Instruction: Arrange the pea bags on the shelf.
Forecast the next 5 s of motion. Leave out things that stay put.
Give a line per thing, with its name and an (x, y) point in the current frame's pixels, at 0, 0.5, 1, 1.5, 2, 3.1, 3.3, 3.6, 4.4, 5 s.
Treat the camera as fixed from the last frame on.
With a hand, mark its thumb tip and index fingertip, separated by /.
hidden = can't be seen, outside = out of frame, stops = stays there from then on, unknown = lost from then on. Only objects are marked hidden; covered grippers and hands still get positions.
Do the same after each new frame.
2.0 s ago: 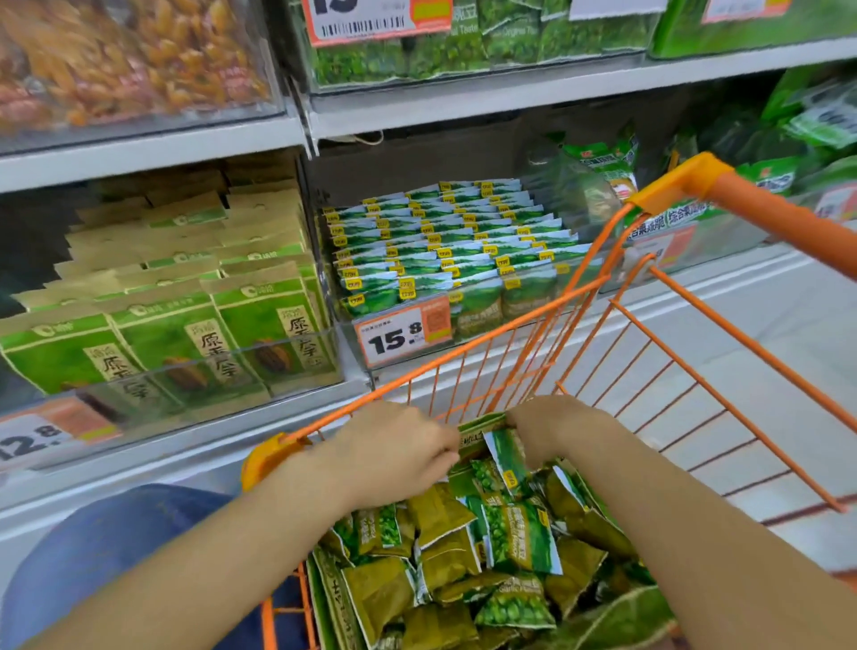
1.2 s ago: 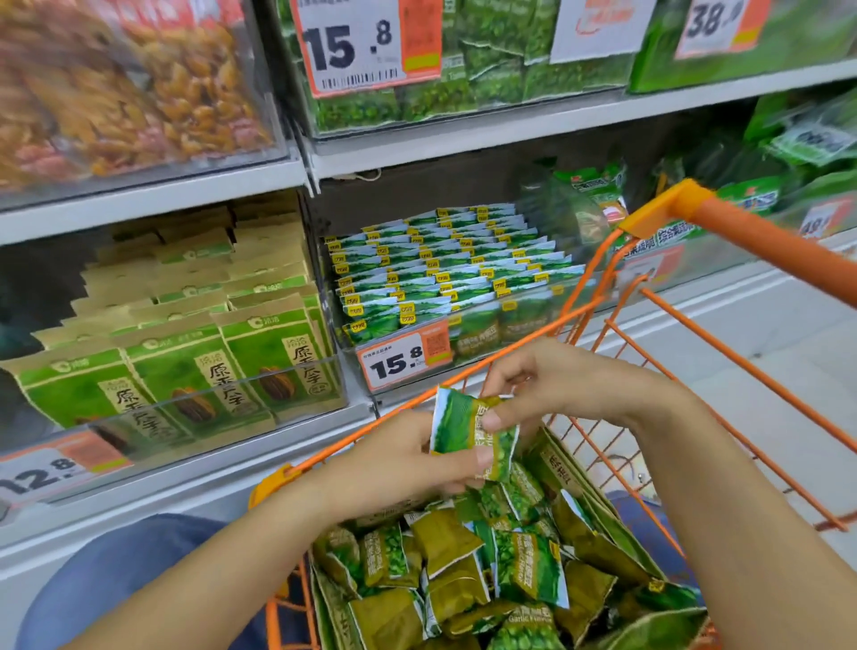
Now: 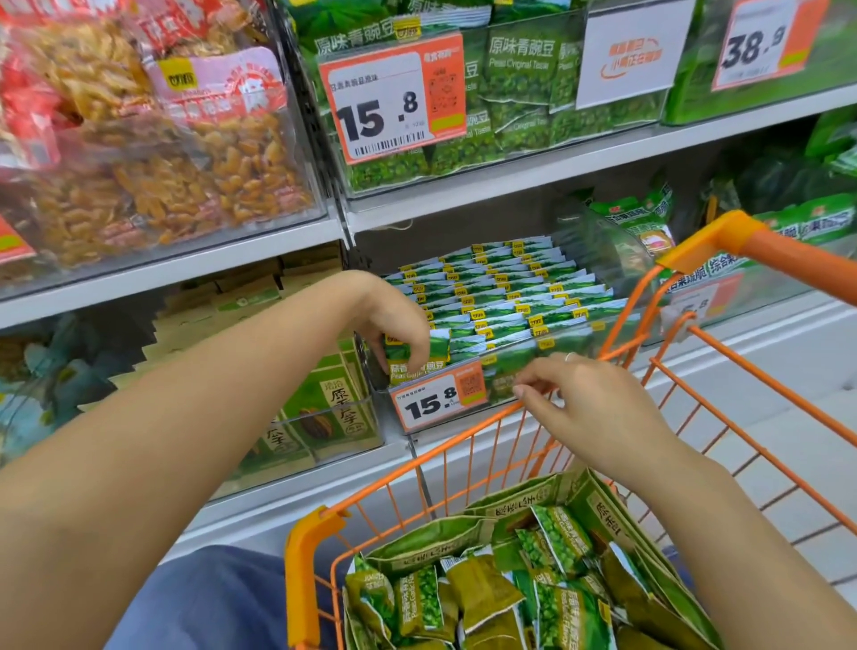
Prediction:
small green pea bag: (418, 355) (394, 306) (399, 300) (420, 356) (414, 366) (424, 372) (420, 379) (419, 381) (437, 379) hidden
left hand: (425, 366)/(428, 341) (404, 311)/(392, 289) (405, 300)/(396, 287) (416, 355)/(394, 346) (419, 372)/(403, 353) (413, 375)/(404, 371) (415, 374)/(396, 370) (417, 377)/(408, 378) (460, 368)/(453, 364) (438, 421)/(440, 374)
right hand: (513, 378)/(506, 377) (446, 349)/(435, 363) (415, 346)/(420, 377) (468, 325)/(460, 349) (476, 337)/(479, 357) (472, 349)/(451, 357) (471, 338)/(457, 349) (482, 352)/(464, 371) (535, 324)/(527, 342) (540, 468)/(520, 475)

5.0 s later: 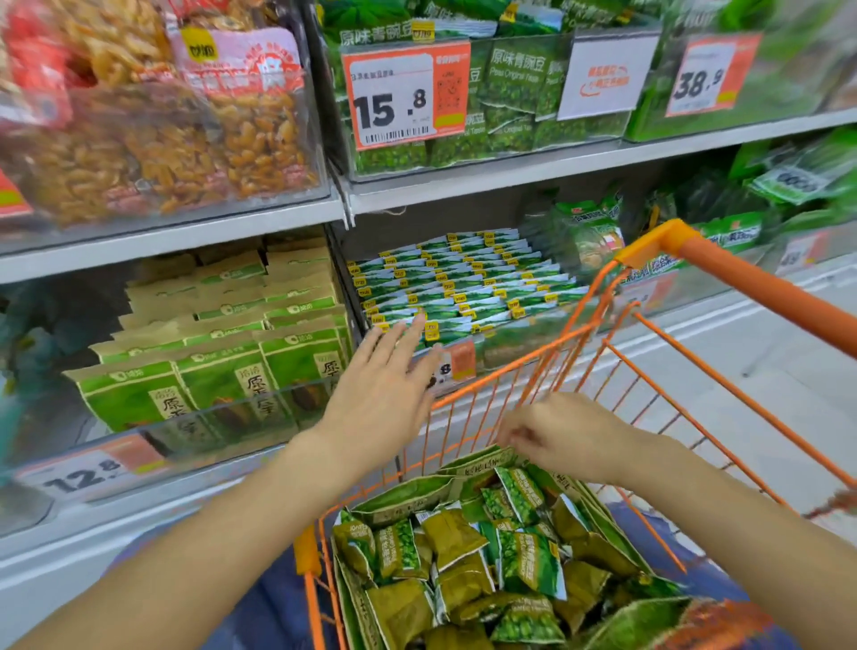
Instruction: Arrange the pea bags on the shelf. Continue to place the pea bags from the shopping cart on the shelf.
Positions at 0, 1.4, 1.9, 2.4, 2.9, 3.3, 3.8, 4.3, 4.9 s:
small green pea bag: (530, 560) (495, 533) (466, 359) (459, 306) (399, 250) (364, 242) (361, 237) (334, 236) (334, 236)
small green pea bag: (453, 536) (453, 536) (453, 536) (453, 536) (453, 536) (453, 536) (453, 536) (453, 536) (434, 536)
left hand: (424, 392)/(426, 350) (429, 441)/(442, 441) (462, 363)/(416, 388) (452, 313)/(425, 339) (350, 290)/(350, 294) (348, 284)/(350, 296) (350, 288)/(353, 297) (434, 387)/(439, 397) (419, 385)/(433, 390)
right hand: (512, 432)/(494, 439) (511, 540)/(505, 507) (463, 388)/(453, 363) (458, 321)/(456, 311) (390, 246)/(408, 240) (362, 243)/(372, 236) (376, 231)/(391, 224) (445, 373)/(450, 381) (422, 532)/(454, 522)

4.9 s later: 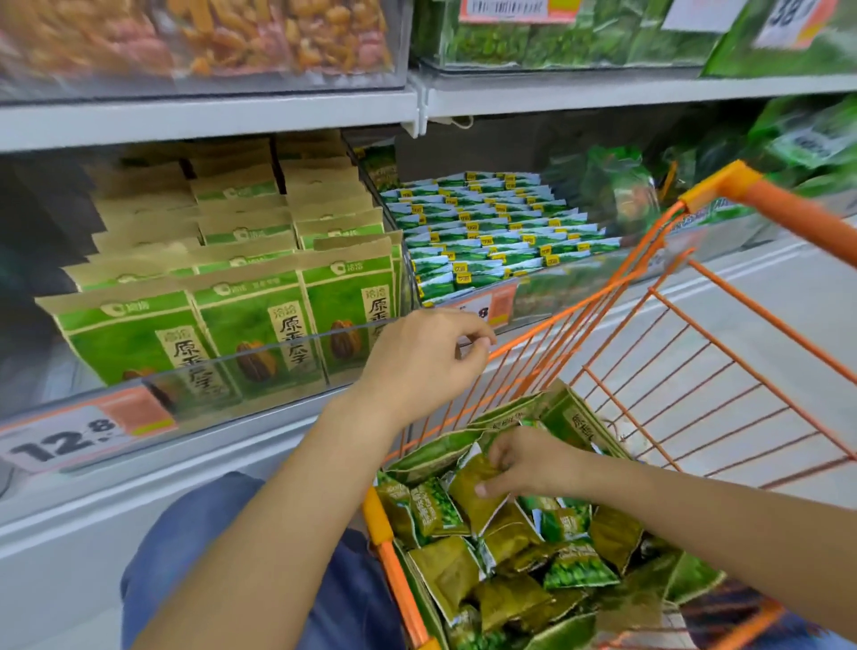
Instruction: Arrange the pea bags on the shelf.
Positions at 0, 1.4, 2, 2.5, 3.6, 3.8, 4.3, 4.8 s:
small green pea bag: (478, 492) (442, 188) (383, 172) (380, 163) stops
small green pea bag: (509, 536) (509, 536) (509, 536) (509, 536) (512, 360) (480, 294) (410, 186) (398, 186)
left hand: (488, 331)/(498, 337) (399, 256)/(391, 221) (392, 252)/(392, 232) (507, 368)/(508, 366) (521, 337)/(492, 354) (469, 265)/(448, 298) (382, 233)/(379, 232) (381, 230)/(381, 231)
right hand: (468, 488)/(499, 477) (446, 193)/(461, 188) (390, 183)/(407, 183) (522, 349)/(524, 358) (537, 323)/(530, 333) (492, 305)/(524, 308) (414, 189)/(433, 173) (393, 187)/(408, 177)

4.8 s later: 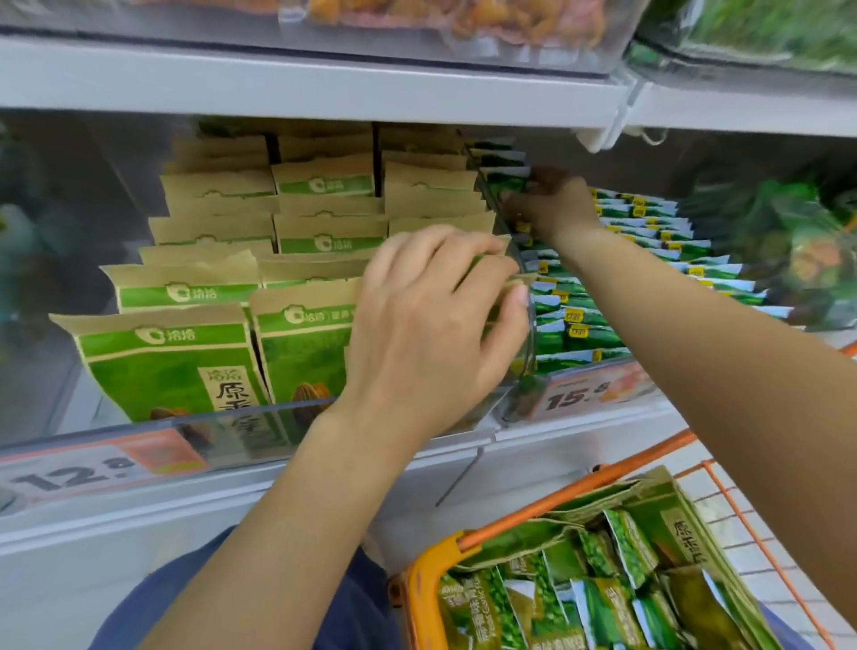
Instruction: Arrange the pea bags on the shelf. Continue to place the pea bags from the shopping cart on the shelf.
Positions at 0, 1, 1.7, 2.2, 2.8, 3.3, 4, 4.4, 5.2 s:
small green pea bag: hidden (622, 635) (634, 250) (514, 207) (505, 199) (521, 216) stops
small green pea bag: hidden (700, 614) (700, 614) (700, 614) (700, 614) (700, 614) (675, 589) (647, 528) (617, 297)
left hand: (511, 273)/(503, 268) (638, 469)/(625, 478) (515, 372)/(528, 324) (494, 357)/(517, 327) (501, 350)/(522, 323) (511, 350)/(524, 323) (625, 530)/(609, 506) (681, 550)/(653, 472) (566, 384)/(543, 290)
right hand: (500, 196)/(518, 184) (603, 608)/(620, 622) (625, 257)/(644, 258) (507, 203)/(528, 193) (496, 200)/(516, 199) (532, 209)/(555, 186) (696, 640)/(741, 610) (684, 541)/(722, 574) (636, 318)/(710, 346)

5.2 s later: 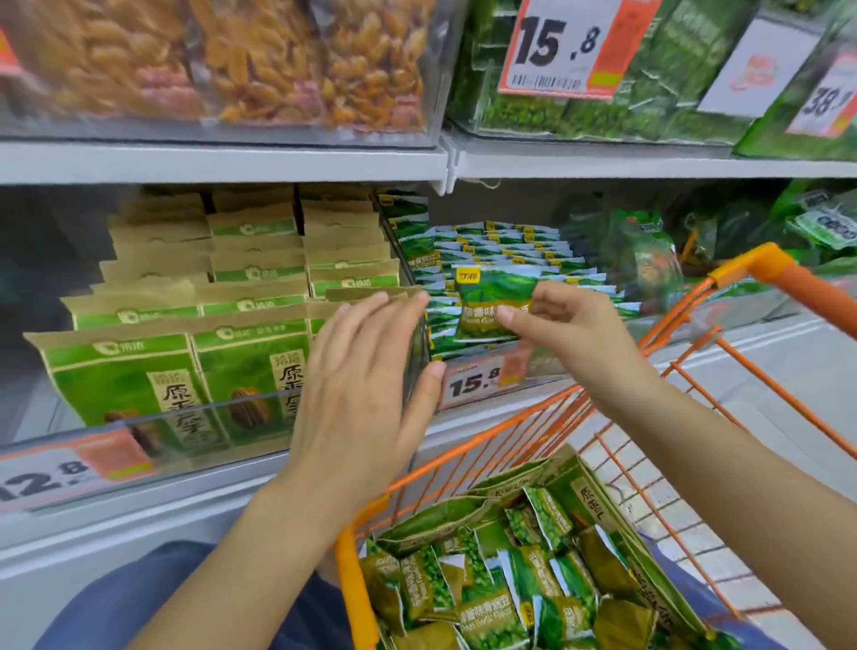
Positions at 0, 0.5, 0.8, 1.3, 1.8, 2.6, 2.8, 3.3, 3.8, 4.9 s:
small green pea bag: (493, 300) (422, 243) (419, 234) (421, 234) (419, 226) (417, 254) (422, 254) (422, 243) stops
small green pea bag: hidden hidden hidden hidden hidden (597, 520) (597, 520) (622, 561) (559, 485) (487, 334)
left hand: (434, 356)/(416, 292) (410, 339)/(411, 298) (416, 343)/(420, 306) (424, 353)/(428, 316) (425, 355)/(429, 319) (426, 359)/(431, 329) (439, 350)/(446, 318) (527, 449)/(527, 443) (578, 497)/(559, 427) (472, 342)/(471, 312)
right hand: (493, 310)/(542, 324) (411, 245)/(434, 236) (416, 236)/(433, 237) (423, 236)/(434, 239) (425, 227)/(443, 223) (414, 258)/(434, 257) (440, 236)/(453, 234) (580, 485)/(594, 486) (554, 452)/(573, 481) (500, 329)/(548, 366)

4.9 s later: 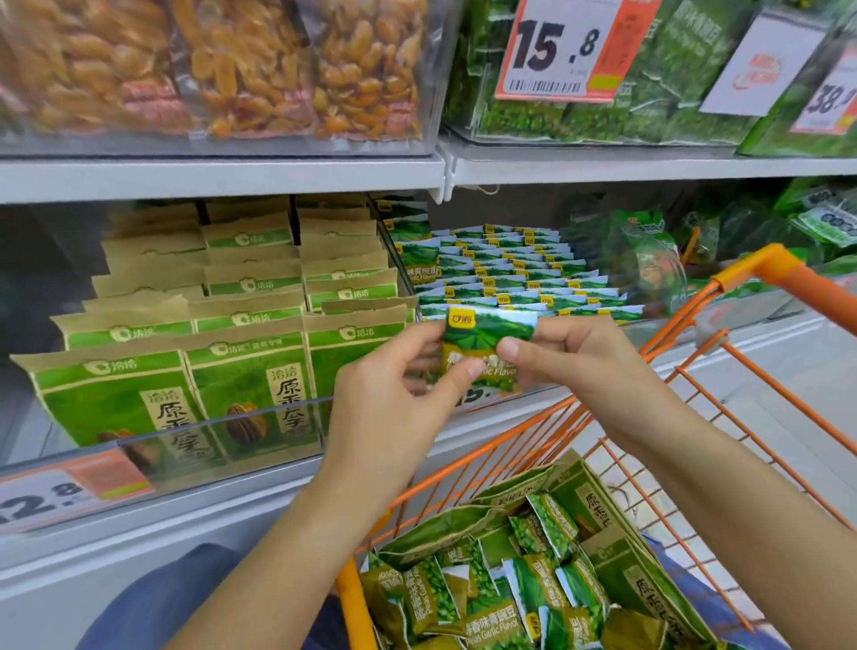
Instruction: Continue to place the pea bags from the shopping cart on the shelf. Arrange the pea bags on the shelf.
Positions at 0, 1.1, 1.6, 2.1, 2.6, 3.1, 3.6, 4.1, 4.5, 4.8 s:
small green pea bag: (487, 346) (422, 259) stops
small green pea bag: (428, 595) (428, 595) (428, 595) (434, 596) (533, 440) (492, 409) (477, 378) (432, 272) (431, 281) (431, 281)
left hand: (473, 354)/(471, 323) (376, 319)/(394, 300) (507, 474)/(511, 466) (496, 455)/(507, 451) (495, 414)/(511, 395) (483, 407)/(475, 347) (445, 380)/(430, 362) (373, 343)/(377, 306) (376, 334)/(378, 300) (484, 460)/(489, 438)
right hand: (501, 340)/(551, 377) (471, 254)/(470, 250) (479, 577)/(462, 542) (473, 610)/(465, 596) (585, 437)/(575, 429) (520, 429)/(529, 357) (477, 380)/(500, 377) (438, 272)/(444, 268) (478, 265)/(483, 262) (497, 523)/(488, 523)

